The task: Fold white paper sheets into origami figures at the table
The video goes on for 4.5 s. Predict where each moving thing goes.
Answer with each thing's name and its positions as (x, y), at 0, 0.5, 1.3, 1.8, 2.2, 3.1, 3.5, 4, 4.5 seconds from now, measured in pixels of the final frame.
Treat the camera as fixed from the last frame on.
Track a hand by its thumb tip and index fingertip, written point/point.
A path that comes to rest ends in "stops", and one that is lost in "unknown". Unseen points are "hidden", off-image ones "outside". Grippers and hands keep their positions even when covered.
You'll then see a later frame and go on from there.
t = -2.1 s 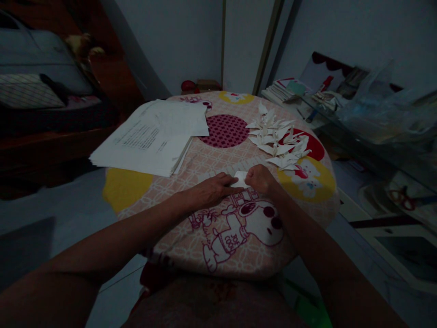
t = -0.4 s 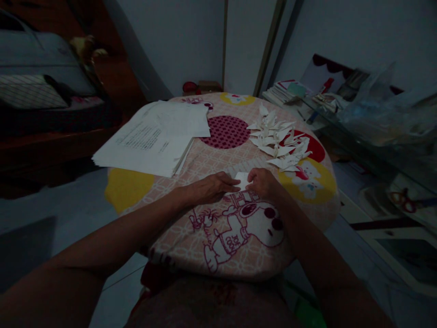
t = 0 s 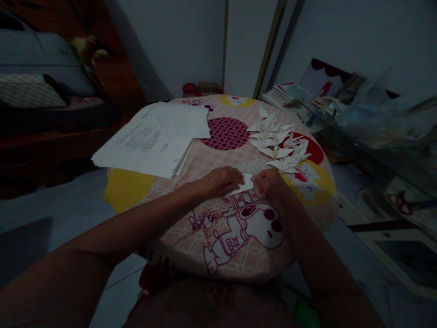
folded white origami paper: (245, 184) (239, 187) (232, 176) (237, 181) stops
left hand: (238, 187)/(245, 185) (240, 188)/(243, 178) (233, 173)/(222, 172) (226, 183)/(230, 169) (227, 182)/(231, 181) (230, 179)/(229, 181) stops
right hand: (252, 181)/(256, 186) (249, 187)/(251, 184) (234, 180)/(240, 186) (243, 183)/(246, 184) (244, 186)/(238, 180) (245, 185)/(236, 182) (247, 186)/(238, 184) (242, 190)/(238, 185) (239, 189)/(238, 185)

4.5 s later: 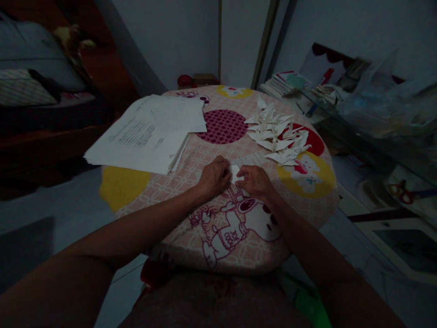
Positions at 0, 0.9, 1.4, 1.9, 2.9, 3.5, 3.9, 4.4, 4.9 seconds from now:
folded white origami paper: (235, 174) (237, 177) (237, 176) (236, 171) (231, 166) (233, 162) (232, 164) (237, 165) (226, 167)
left hand: (228, 174)/(228, 177) (229, 175)/(228, 177) (229, 173)/(228, 175) (229, 171)/(227, 164) (233, 164)/(229, 169) (237, 173)/(231, 175) (234, 176)/(231, 177) (227, 162)/(223, 166) (230, 161)/(223, 165)
right hand: (238, 183)/(236, 179) (255, 189)/(243, 180) (242, 178)/(249, 181) (240, 176)/(238, 163) (232, 175)/(237, 180) (235, 171)/(241, 177) (235, 174)/(240, 180) (240, 174)/(245, 181) (235, 174)/(242, 185)

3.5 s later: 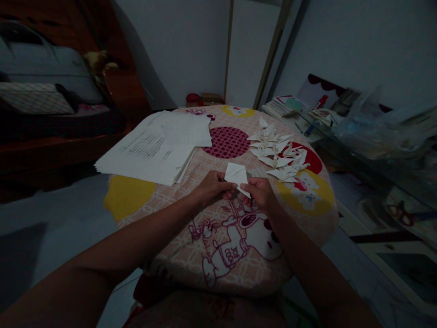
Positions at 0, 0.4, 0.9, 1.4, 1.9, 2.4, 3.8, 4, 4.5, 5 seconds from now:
folded white origami paper: (237, 177) (236, 179) (240, 180) (230, 181) (226, 178) (233, 187) stops
left hand: (240, 188)/(234, 189) (237, 190)/(234, 191) (231, 177)/(227, 180) (234, 175)/(227, 179) (229, 173)/(223, 176) (237, 178)/(230, 183) (240, 186)/(234, 183) (239, 186)/(234, 183) (241, 185)/(235, 185) (241, 186)/(237, 186)
right hand: (239, 185)/(243, 192) (238, 188)/(243, 194) (243, 188)/(248, 196) (238, 189)/(244, 199) (247, 184)/(249, 192) (238, 190)/(243, 197) (240, 182)/(242, 186) (241, 182)/(240, 184) (241, 182)/(240, 183) (240, 182)/(237, 181)

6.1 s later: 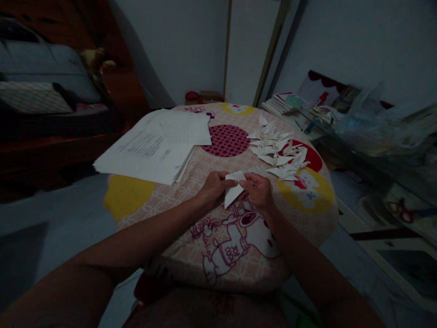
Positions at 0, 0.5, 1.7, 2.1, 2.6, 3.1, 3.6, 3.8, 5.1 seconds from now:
folded white origami paper: (234, 189) (232, 190) (233, 189) (234, 189) (235, 190) (236, 194) (235, 200) (235, 199) (240, 186)
right hand: (238, 181)/(235, 179) (241, 184)/(235, 180) (239, 181)/(238, 185) (242, 182)/(240, 188) (242, 179)/(243, 192) (239, 183)/(245, 192) (238, 188)/(243, 196) (239, 188)/(242, 196) (244, 176)/(245, 189)

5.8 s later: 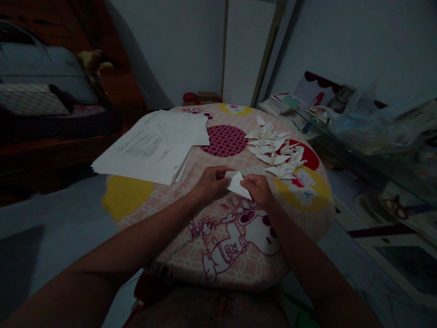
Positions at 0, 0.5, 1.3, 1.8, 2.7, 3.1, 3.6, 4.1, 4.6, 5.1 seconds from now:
folded white origami paper: (238, 184) (231, 179) (230, 178) (237, 178) (237, 179) (237, 179) (238, 178) (238, 177) (239, 184) (236, 190)
left hand: (234, 182)/(236, 174) (231, 177)/(233, 171) (227, 174)/(231, 162) (232, 175)/(234, 171) (234, 185)/(233, 168) (234, 184)/(233, 168) (234, 185)/(234, 169) (232, 179)/(234, 169) (233, 187)/(236, 179) (222, 189)/(228, 185)
right hand: (239, 182)/(244, 189) (240, 181)/(238, 179) (237, 181)/(233, 167) (243, 175)/(239, 167) (244, 177)/(243, 170) (244, 176)/(242, 171) (248, 177)/(250, 172) (247, 181)/(245, 172) (242, 182)/(242, 178) (245, 189)/(239, 188)

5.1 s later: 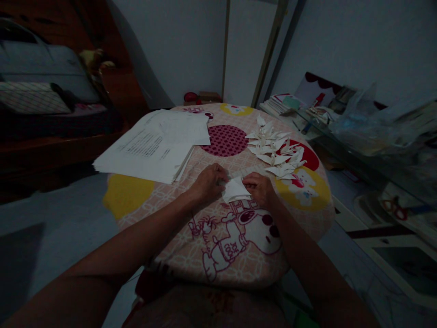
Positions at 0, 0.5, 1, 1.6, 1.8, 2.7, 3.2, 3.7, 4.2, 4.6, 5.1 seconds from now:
folded white origami paper: (236, 190) (236, 189) (234, 189) (231, 188) (231, 186) (228, 183) (226, 184) (225, 182) (224, 181) (226, 183) (225, 185)
left hand: (222, 189)/(229, 185) (221, 191)/(233, 184) (222, 189)/(231, 184) (222, 190)/(230, 186) (227, 178)/(230, 182) (220, 177)/(218, 178) (220, 176)/(219, 178) (221, 175)/(219, 178) (221, 175)/(219, 177) (219, 177)/(223, 175) (219, 173)/(220, 176)
right hand: (245, 188)/(239, 187) (244, 192)/(242, 196) (241, 195)/(241, 201) (237, 201)/(225, 197) (237, 200)/(225, 196) (237, 197)/(226, 200) (227, 195)/(229, 202) (221, 197)/(223, 195) (221, 197)/(222, 196) (227, 193)/(225, 193) (233, 194)/(229, 197)

